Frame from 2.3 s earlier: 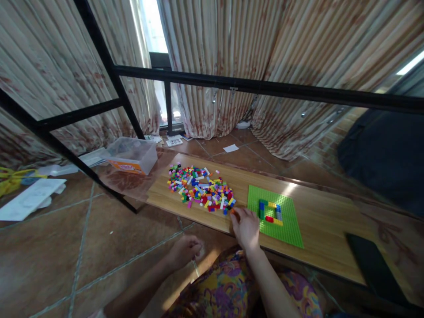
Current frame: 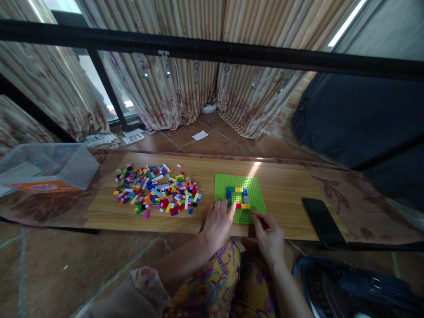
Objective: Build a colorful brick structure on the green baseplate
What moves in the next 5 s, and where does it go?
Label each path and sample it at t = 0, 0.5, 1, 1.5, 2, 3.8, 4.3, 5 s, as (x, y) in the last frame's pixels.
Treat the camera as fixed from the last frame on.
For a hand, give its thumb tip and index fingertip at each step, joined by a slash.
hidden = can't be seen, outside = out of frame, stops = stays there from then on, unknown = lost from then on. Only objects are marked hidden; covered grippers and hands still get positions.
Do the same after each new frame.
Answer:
left hand: (230, 217)/(236, 205) (229, 216)/(235, 206) (228, 213)/(234, 203) (234, 218)/(236, 201) (237, 220)/(236, 200) (250, 196)/(254, 193) (204, 180)/(210, 177) (166, 167)/(168, 167)
right hand: (255, 216)/(252, 215) (253, 214)/(249, 212) (254, 216)/(249, 213) (246, 205)/(244, 200) (249, 212)/(247, 203) unknown

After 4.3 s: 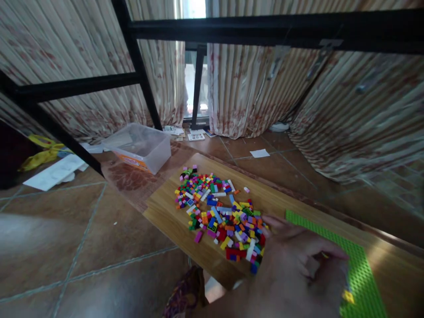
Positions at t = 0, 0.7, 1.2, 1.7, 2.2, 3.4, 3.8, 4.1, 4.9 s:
long light blue brick: hidden (269, 202) (345, 250) (390, 273) (352, 263) (327, 254) stops
left hand: (341, 264)/(361, 267) (258, 197)/(260, 197) (357, 257)/(341, 252) (330, 244)/(328, 243) (278, 232)/(281, 237) (315, 263)/(315, 248) (317, 267)/(314, 247) (316, 263)/(314, 248) (319, 251)/(316, 231)

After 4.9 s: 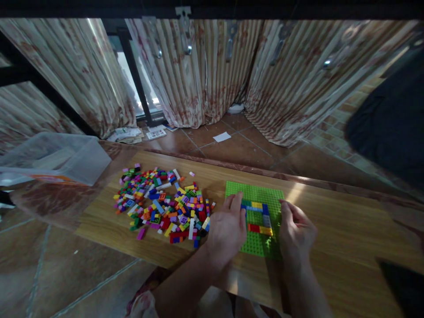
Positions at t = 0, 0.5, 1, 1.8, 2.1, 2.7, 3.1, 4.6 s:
long white brick: (191, 229) (191, 229) (191, 232) (233, 201) (227, 204) (243, 217) (251, 206) (267, 212)
small pink brick: hidden hidden hidden (230, 211) (228, 215) (238, 222) (205, 196) hidden
left hand: (241, 211)/(241, 194) (171, 172)/(171, 169) (168, 176)/(169, 171) (227, 200)/(231, 210) (233, 205)/(236, 213) (236, 216)/(241, 222) (206, 198)/(211, 199) (240, 218)/(247, 213)
right hand: (284, 204)/(280, 202) (228, 224)/(226, 217) (191, 240)/(188, 222) (236, 209)/(239, 194) (235, 212)/(236, 196) (245, 207)/(243, 206) (252, 204)/(250, 197) (268, 214)/(268, 209)

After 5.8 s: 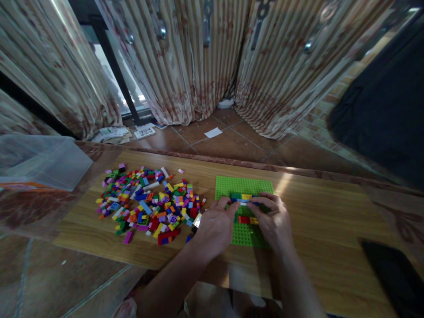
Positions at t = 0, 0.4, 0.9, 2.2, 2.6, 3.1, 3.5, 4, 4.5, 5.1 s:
long yellow brick: (197, 219) (197, 219) (197, 219) (199, 222) (215, 210) (231, 202) (229, 204) (236, 207) (255, 204) (244, 206)
small dark blue brick: hidden hidden hidden hidden (208, 215) (225, 201) (224, 203) (225, 200) (213, 197) (212, 207)
left hand: (231, 217)/(240, 206) (232, 217)/(238, 206) (233, 216)/(237, 207) (197, 186)/(201, 179) (205, 187)/(207, 181) (225, 206)/(232, 201) (224, 206)/(231, 207) (228, 202)/(233, 206) (211, 200)/(216, 202) (209, 208)/(213, 210)
right hand: (249, 202)/(251, 201) (249, 201)/(251, 201) (248, 201)/(250, 202) (201, 227)/(194, 216) (214, 217)/(214, 212) (229, 209)/(231, 201) (228, 212)/(226, 201) (240, 205)/(242, 203) (256, 207)/(257, 204) (247, 208)/(245, 208)

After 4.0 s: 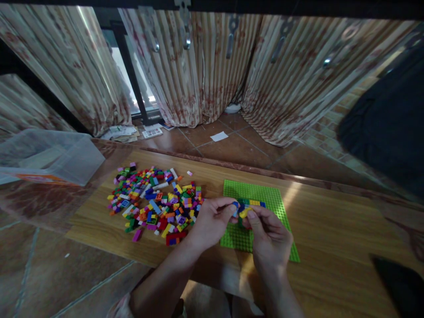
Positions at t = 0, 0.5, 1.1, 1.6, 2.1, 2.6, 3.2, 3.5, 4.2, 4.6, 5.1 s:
long yellow brick: (245, 212) (263, 211) (252, 211) (247, 215) (247, 215) (247, 211) (247, 213) (247, 213) (246, 216) stops
small dark blue brick: (236, 205) (223, 201) (220, 210) hidden hidden hidden hidden hidden hidden hidden hidden
left hand: (239, 207)/(243, 211) (221, 203)/(225, 205) (217, 211)/(221, 213) (222, 213)/(223, 214) (224, 211)/(224, 213) (224, 212)/(226, 213) (225, 213)/(226, 214) (227, 215)/(227, 218) (235, 222)/(239, 222) stops
right hand: (251, 211)/(252, 209) (265, 214)/(266, 211) (256, 214)/(254, 213) (250, 216)/(249, 216) (249, 213)/(246, 210) (249, 212)/(247, 210) (251, 214)/(248, 211) (251, 214)/(249, 212) (248, 214)/(245, 214) (251, 218)/(248, 215) (250, 218)/(246, 217)

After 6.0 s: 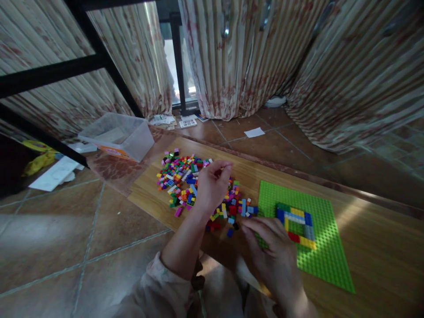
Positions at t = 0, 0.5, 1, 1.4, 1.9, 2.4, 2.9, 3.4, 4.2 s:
long red brick: (214, 224) (212, 226) (235, 213) (273, 202) (276, 205) (317, 213) (305, 222) (300, 224) (298, 223)
tiny red brick: hidden hidden (228, 207) (267, 195) (261, 198) (244, 188) (264, 177) stops
left hand: (230, 166)/(234, 165) (220, 163)/(224, 162) (228, 165)/(231, 165) (275, 202)/(275, 209) (267, 203)/(266, 212) (242, 190)/(244, 191) (236, 193)/(246, 192) (254, 198)/(259, 201) (259, 202)/(263, 207)
right hand: (247, 229)/(240, 223) (218, 230)/(219, 222) (239, 221)/(240, 218) (274, 215)/(277, 213) (279, 217)/(275, 207) (324, 220)/(316, 215) (319, 225)/(309, 226) (313, 223)/(304, 220) (302, 225)/(299, 222)

